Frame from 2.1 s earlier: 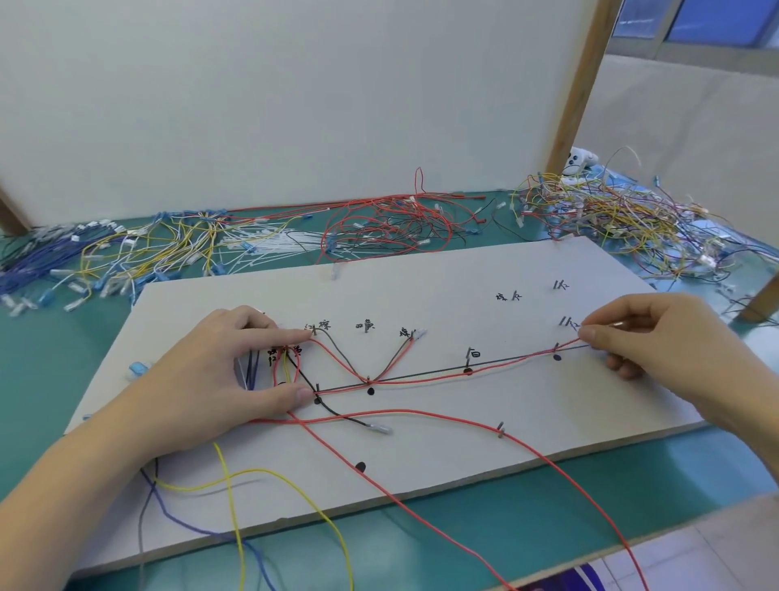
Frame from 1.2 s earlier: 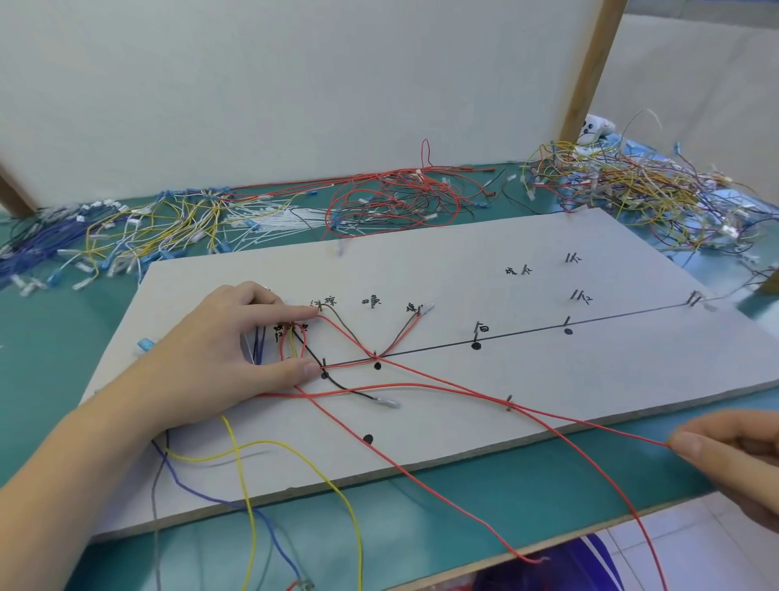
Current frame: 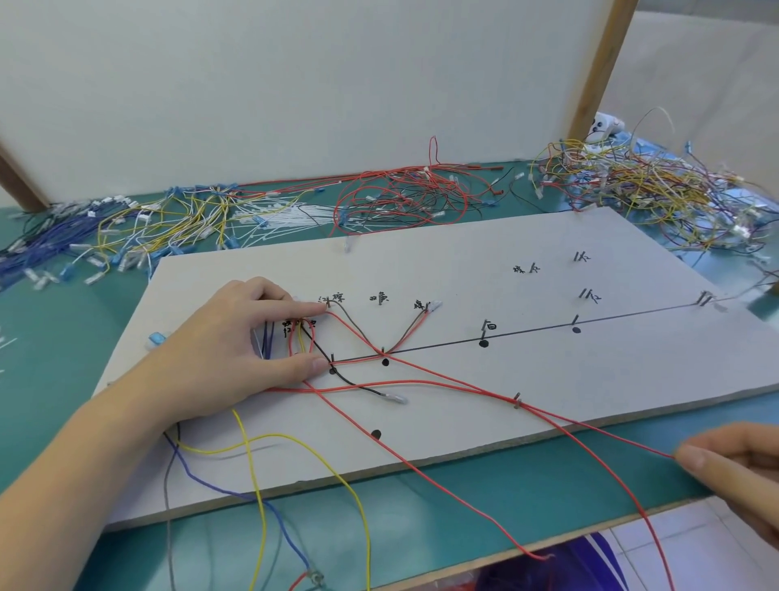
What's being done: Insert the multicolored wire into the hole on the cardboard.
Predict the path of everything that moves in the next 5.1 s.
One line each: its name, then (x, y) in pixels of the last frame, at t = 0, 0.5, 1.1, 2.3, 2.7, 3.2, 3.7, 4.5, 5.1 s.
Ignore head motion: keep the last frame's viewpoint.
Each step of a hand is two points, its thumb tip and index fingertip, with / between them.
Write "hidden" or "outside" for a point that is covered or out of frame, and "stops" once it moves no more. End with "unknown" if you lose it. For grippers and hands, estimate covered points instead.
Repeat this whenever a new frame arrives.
red wire: (493, 392) hidden hidden (461, 380) (461, 380) (461, 380) (461, 380) (461, 380) hidden
red wire: (408, 464) (408, 464) (408, 464) (408, 464) (339, 469) (430, 404) (475, 392) (474, 392) hidden

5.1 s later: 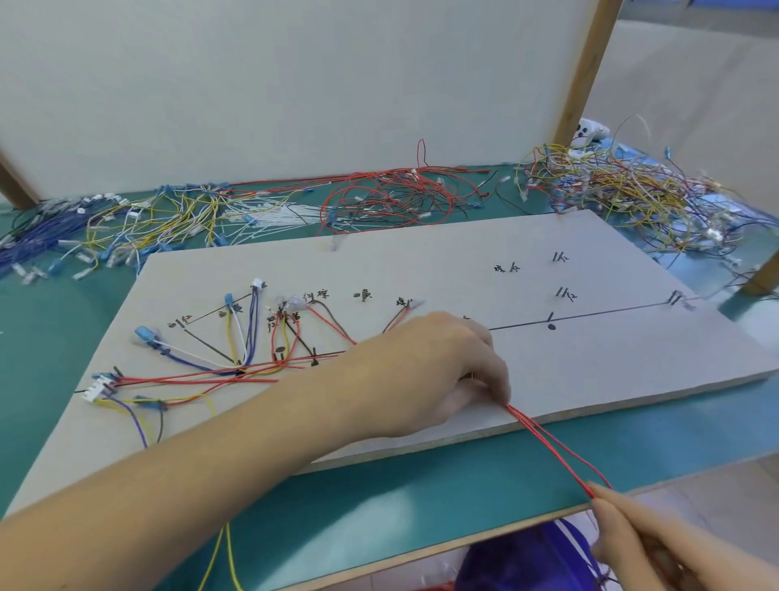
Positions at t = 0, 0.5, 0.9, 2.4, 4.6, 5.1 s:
red wire: hidden hidden hidden hidden (509, 410) (470, 397)
red wire: hidden hidden hidden hidden (518, 413) (477, 394)

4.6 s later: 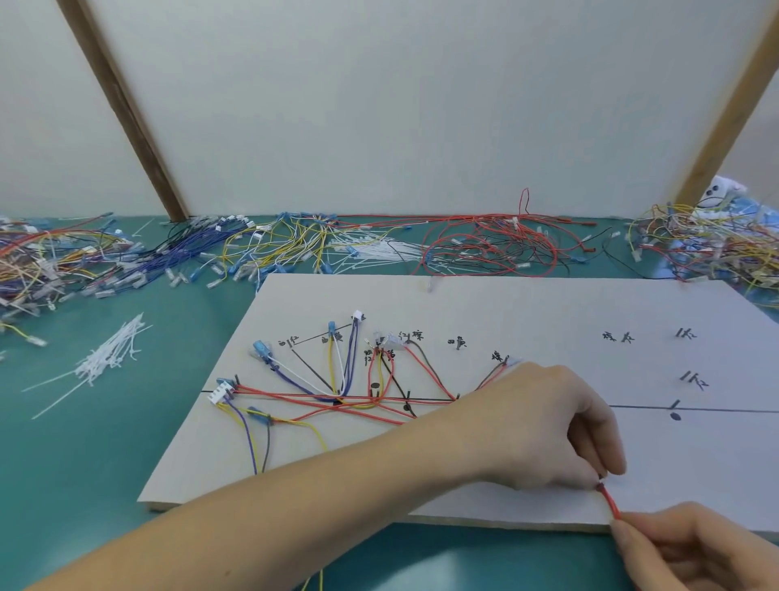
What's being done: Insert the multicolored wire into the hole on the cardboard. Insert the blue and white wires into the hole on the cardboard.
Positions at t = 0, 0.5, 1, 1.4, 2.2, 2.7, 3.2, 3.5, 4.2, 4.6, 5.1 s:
red wire: (610, 502) (574, 478) (528, 447) stops
red wire: (610, 502) (561, 473) (504, 438) stops
joined blue, red and white wire: (251, 442) (251, 442) (251, 442) (264, 489) (165, 553) hidden hidden hidden (448, 398) (458, 393) (445, 386)
left hand: (577, 462)/(608, 462) (519, 405)/(546, 383) (193, 372)/(203, 362) (222, 392)/(227, 384) (224, 393)/(228, 384) unknown

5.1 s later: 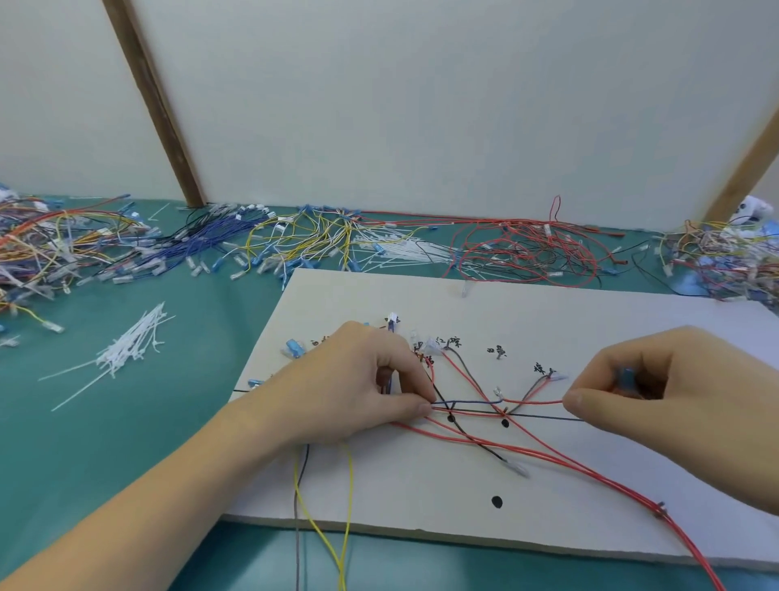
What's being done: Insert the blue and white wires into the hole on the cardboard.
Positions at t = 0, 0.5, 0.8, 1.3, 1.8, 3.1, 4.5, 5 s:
joined blue, red and white wire: (499, 400) (493, 396) (500, 386) (500, 398) (470, 335) (466, 346) (457, 432) (447, 461)
left hand: (427, 406)/(432, 400) (431, 408)/(428, 399) (374, 369)/(376, 358) (382, 396)/(386, 395) (381, 399)/(391, 400) (388, 393)/(391, 393) (341, 312)/(340, 306) (314, 332)/(325, 328)
right hand: (566, 401)/(558, 400) (596, 409)/(581, 393) (578, 400)/(569, 394) (579, 395)/(572, 399) (515, 292)/(520, 317) (385, 287)/(388, 289) (335, 314)/(352, 324) (336, 350)/(329, 351)

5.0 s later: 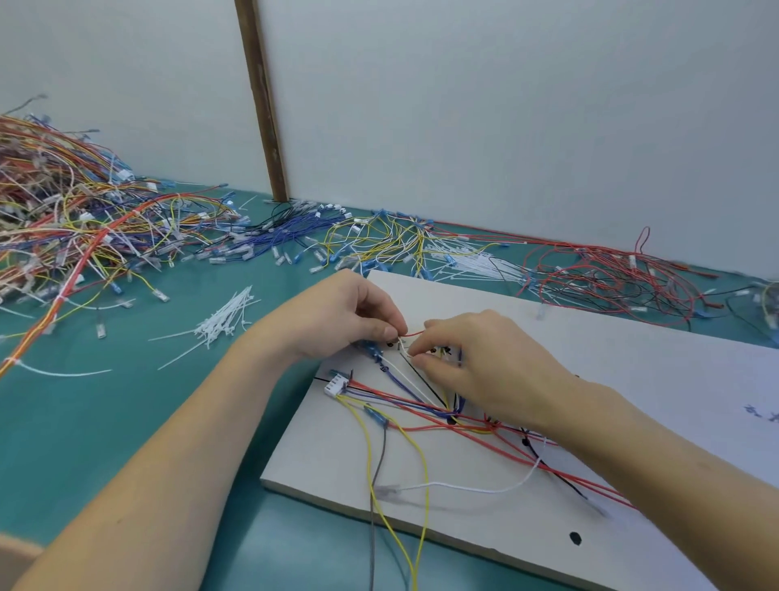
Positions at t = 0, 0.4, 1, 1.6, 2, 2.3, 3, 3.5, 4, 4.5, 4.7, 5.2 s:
joined blue, red and white wire: (517, 485) (502, 476) (509, 509) (488, 429) (507, 460) (541, 468) (645, 466) (477, 419) stops
left hand: (390, 333)/(402, 331) (388, 330)/(403, 335) (408, 349)/(405, 349) (406, 352)/(406, 349) (445, 384)/(454, 380) (458, 412)/(466, 411) (576, 440)/(591, 435) (706, 465)/(710, 469) (704, 464)/(708, 462) (704, 467)/(710, 465) (710, 462)/(707, 454) (703, 458)/(708, 452)
right hand: (415, 354)/(407, 354) (406, 356)/(399, 361) (438, 365)/(439, 377) (518, 497)/(482, 495) (581, 518)/(546, 493) (648, 518)/(630, 505) (726, 500)/(756, 524) (723, 478)/(732, 452) (696, 448)/(694, 442) (726, 479)/(721, 485) (725, 485)/(723, 488) (720, 485)/(731, 498)

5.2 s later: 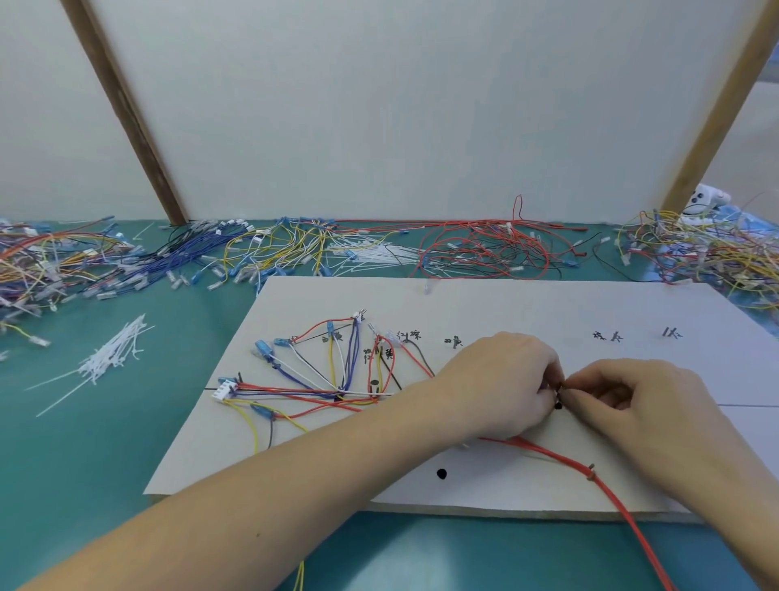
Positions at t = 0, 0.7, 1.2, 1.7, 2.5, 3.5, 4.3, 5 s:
joined blue, red and white wire: (371, 395) (364, 395) (361, 394) (356, 394) (367, 394) (417, 396) stops
yellow wire: (253, 433) (253, 433) (253, 433) (253, 433) (253, 433) (253, 433) (253, 433) (416, 521)
left hand: (549, 383)/(557, 377) (547, 384)/(563, 383) (545, 385)/(564, 383) (557, 383)/(562, 381) (548, 374)/(558, 385) (321, 283)/(342, 279) (213, 413)/(226, 382) (224, 387)/(229, 376)
right hand: (564, 402)/(565, 410) (583, 398)/(576, 380) (576, 395)/(573, 375) (583, 382)/(583, 347) (588, 382)/(588, 365) (568, 390)/(566, 396) (252, 461)/(282, 430) (304, 464)/(297, 410)

